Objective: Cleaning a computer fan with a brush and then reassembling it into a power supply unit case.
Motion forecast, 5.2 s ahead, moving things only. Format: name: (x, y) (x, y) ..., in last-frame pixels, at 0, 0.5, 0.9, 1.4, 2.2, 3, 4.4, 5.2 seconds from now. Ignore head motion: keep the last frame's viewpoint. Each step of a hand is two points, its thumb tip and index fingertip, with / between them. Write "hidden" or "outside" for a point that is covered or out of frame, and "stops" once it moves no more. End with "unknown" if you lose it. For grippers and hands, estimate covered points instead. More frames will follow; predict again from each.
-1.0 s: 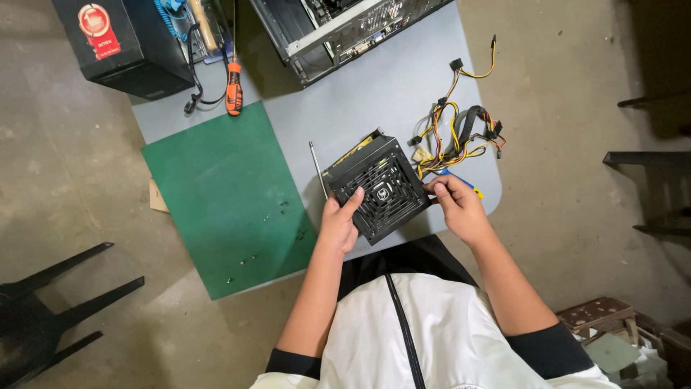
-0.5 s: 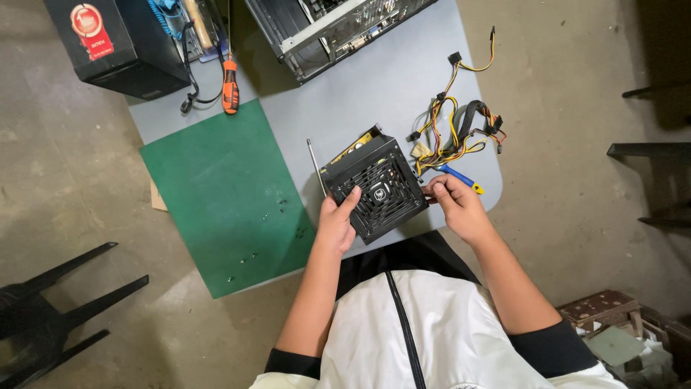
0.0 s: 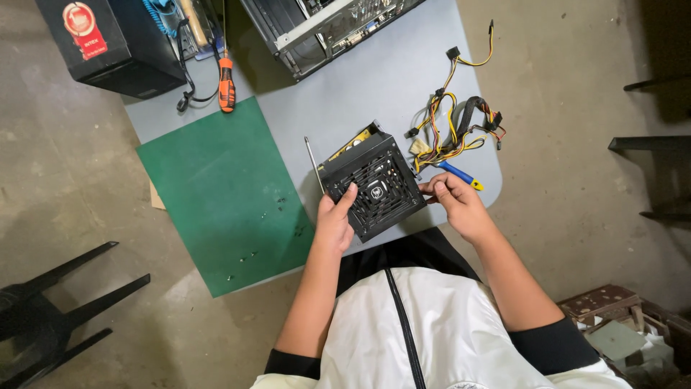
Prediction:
left hand: (354, 186)/(348, 176) (351, 184)/(350, 178) (341, 195)/(344, 186) (339, 185)/(344, 173) (339, 177)/(348, 174) (372, 183)/(351, 172) (370, 178)/(349, 172) (368, 175)/(349, 170)
right hand: (438, 181)/(428, 189) (440, 183)/(430, 192) (459, 181)/(455, 178) (412, 191)/(404, 194) (414, 196)/(403, 197) (414, 195)/(402, 197) (417, 191)/(406, 192) (416, 193)/(405, 190)

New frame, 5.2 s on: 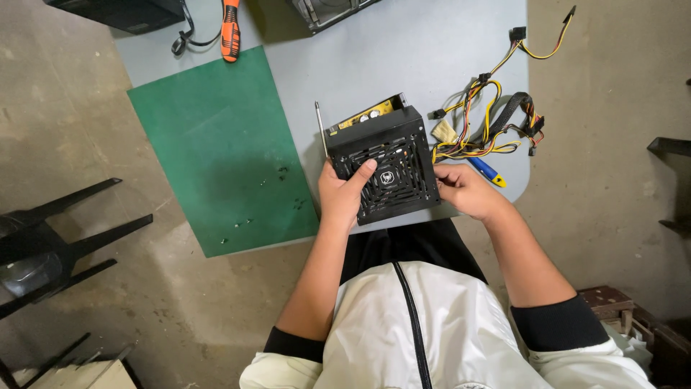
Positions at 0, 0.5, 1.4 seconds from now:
right hand: (428, 184)/(415, 179) (500, 175)/(485, 155) (370, 153)/(370, 149)

